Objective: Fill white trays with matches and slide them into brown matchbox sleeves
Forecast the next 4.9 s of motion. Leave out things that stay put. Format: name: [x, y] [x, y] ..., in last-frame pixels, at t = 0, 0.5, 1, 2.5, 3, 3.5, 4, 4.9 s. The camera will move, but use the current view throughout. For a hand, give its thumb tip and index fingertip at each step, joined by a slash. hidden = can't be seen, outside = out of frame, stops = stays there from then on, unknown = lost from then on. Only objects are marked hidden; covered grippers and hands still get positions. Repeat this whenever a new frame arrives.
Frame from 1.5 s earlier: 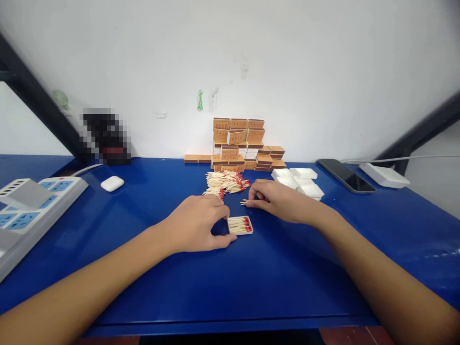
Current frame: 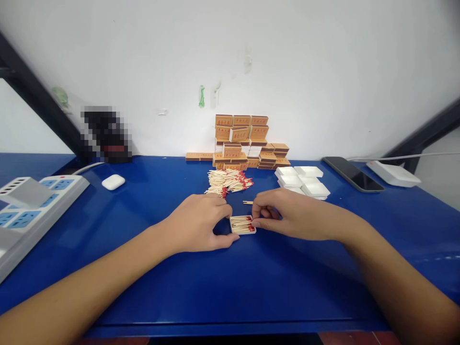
right hand: [256, 223]/[262, 224] [252, 222]/[258, 226] [249, 225]/[251, 228] [251, 224]/[257, 229] [246, 226]/[251, 227] [247, 222]/[252, 227] [251, 221]/[256, 227] [251, 218]/[251, 224]

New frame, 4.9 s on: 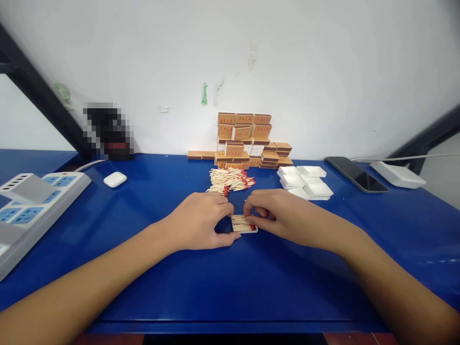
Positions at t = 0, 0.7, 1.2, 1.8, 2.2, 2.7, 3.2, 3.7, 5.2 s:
red-tipped match: [247, 201] [247, 201] [250, 201] [243, 221] hidden hidden hidden hidden hidden
red-tipped match: hidden hidden hidden [262, 190] [261, 191] [260, 192] [258, 193] [250, 206] [240, 217]
right hand: [253, 217]/[253, 223] [251, 217]/[257, 224] [254, 199]/[261, 204] [250, 221]/[255, 227] [256, 207]/[256, 212] [263, 193]/[261, 191] [262, 192]/[266, 197] [258, 206]/[258, 210] [251, 220]/[248, 223]

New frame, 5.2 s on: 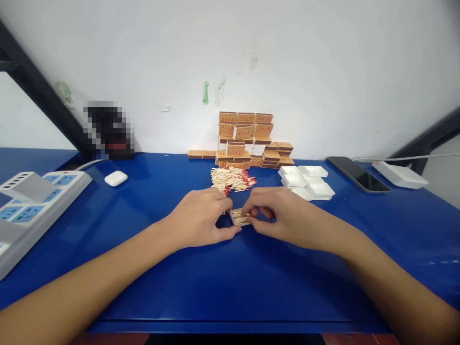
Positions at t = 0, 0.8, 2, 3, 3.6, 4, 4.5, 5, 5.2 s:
white match tray: [240, 218] [239, 218] [243, 218] [246, 214] [254, 191] [259, 184] [257, 185] [259, 182] [258, 180]
brown matchbox sleeve: [284, 146] [284, 146] [283, 143] [248, 185] [235, 177] [237, 178] [244, 200] [255, 200] [233, 173]
left hand: [239, 227]/[225, 217] [239, 229]/[225, 218] [236, 228]/[229, 216] [234, 200]/[233, 181] [223, 190]/[225, 175] [221, 188]/[225, 176] [230, 201]/[231, 182] [243, 206]/[245, 201] [228, 173]/[223, 164]
right hand: [253, 220]/[249, 223] [243, 220]/[246, 224] [283, 153]/[292, 161] [246, 186]/[254, 196] [259, 201]/[255, 188] [265, 194]/[259, 180] [263, 197]/[258, 183] [265, 193]/[261, 180] [265, 192]/[260, 176]

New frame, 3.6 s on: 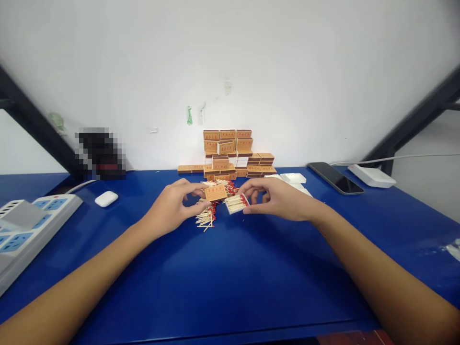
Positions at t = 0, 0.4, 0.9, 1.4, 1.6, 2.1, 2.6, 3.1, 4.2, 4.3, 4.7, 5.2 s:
white match tray: [236, 203] [241, 196] [238, 198] [241, 195] [239, 193] [238, 193] [237, 191] [235, 186] [227, 182] [219, 189] hidden hidden
brown matchbox sleeve: [216, 193] [217, 194] [223, 214] [228, 214] [211, 190] [215, 192] [216, 194] [213, 189] [216, 185] [218, 189] [190, 173] [180, 175]
left hand: [209, 204]/[211, 189] [208, 203]/[211, 190] [216, 215]/[217, 196] [227, 219]/[230, 213] [211, 188]/[207, 179] [214, 198]/[208, 186] [215, 208]/[210, 187] [214, 203]/[209, 184] [215, 198]/[209, 184] [217, 200]/[211, 186] [195, 182]/[190, 173] [181, 180]/[179, 176]
right hand: [242, 213]/[239, 200] [247, 206]/[243, 192] [244, 208]/[241, 195] [247, 205]/[244, 191] [246, 204]/[242, 189] [244, 204]/[238, 185] [241, 199]/[237, 184] [238, 193]/[237, 177] [229, 198]/[243, 155] [220, 213]/[228, 168] [227, 202]/[227, 169] [233, 198]/[226, 192]

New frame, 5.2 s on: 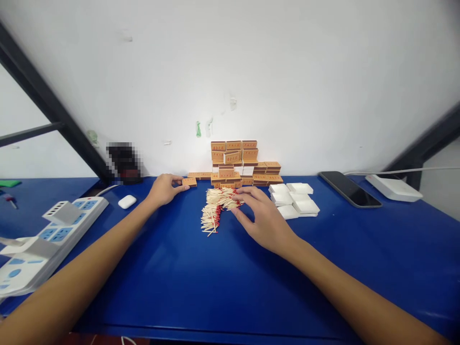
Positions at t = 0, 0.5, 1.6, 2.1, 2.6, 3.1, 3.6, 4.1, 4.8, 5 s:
brown matchbox sleeve: [189, 182] [205, 179] stops
brown matchbox sleeve: hidden hidden [256, 173] [236, 212] [247, 208] [251, 205] stops
white match tray: hidden hidden hidden hidden hidden [292, 197] [240, 237] [235, 243] stops
left hand: [190, 187]/[189, 183] [206, 184]/[203, 178] [204, 201]/[203, 198] [212, 211]/[212, 206] [211, 210]/[211, 208] [211, 210]/[211, 208] [225, 237]/[219, 218] [199, 206]/[192, 207] [194, 199]/[190, 201] [194, 199]/[190, 201]
right hand: [235, 208]/[229, 201] [238, 206]/[233, 207] [261, 179]/[259, 177] [247, 214]/[248, 214] [256, 210]/[258, 211] [283, 201]/[284, 199] [246, 239]/[246, 245] [225, 218]/[224, 221] [207, 223]/[213, 211] [213, 223]/[215, 212]

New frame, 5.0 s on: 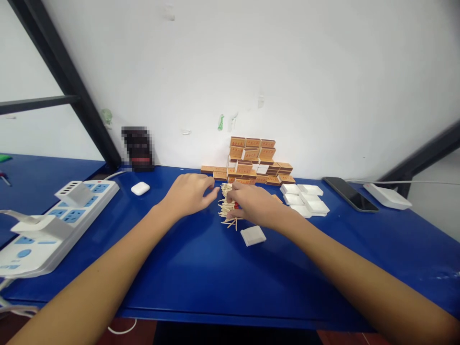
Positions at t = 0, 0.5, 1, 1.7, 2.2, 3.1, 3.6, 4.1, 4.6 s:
bunch of red-tipped matches: hidden [232, 204] [234, 201] [261, 199] [256, 210] [251, 226] stops
left hand: [216, 189]/[209, 192] [217, 190]/[210, 192] [218, 191]/[211, 194] [256, 251]/[244, 224] [253, 236]/[246, 225] stops
right hand: [231, 214]/[232, 204] [232, 208]/[235, 204] [237, 202]/[240, 206] [259, 200]/[264, 206] [254, 213]/[263, 222] [256, 225]/[253, 229] [258, 226]/[259, 228] stops

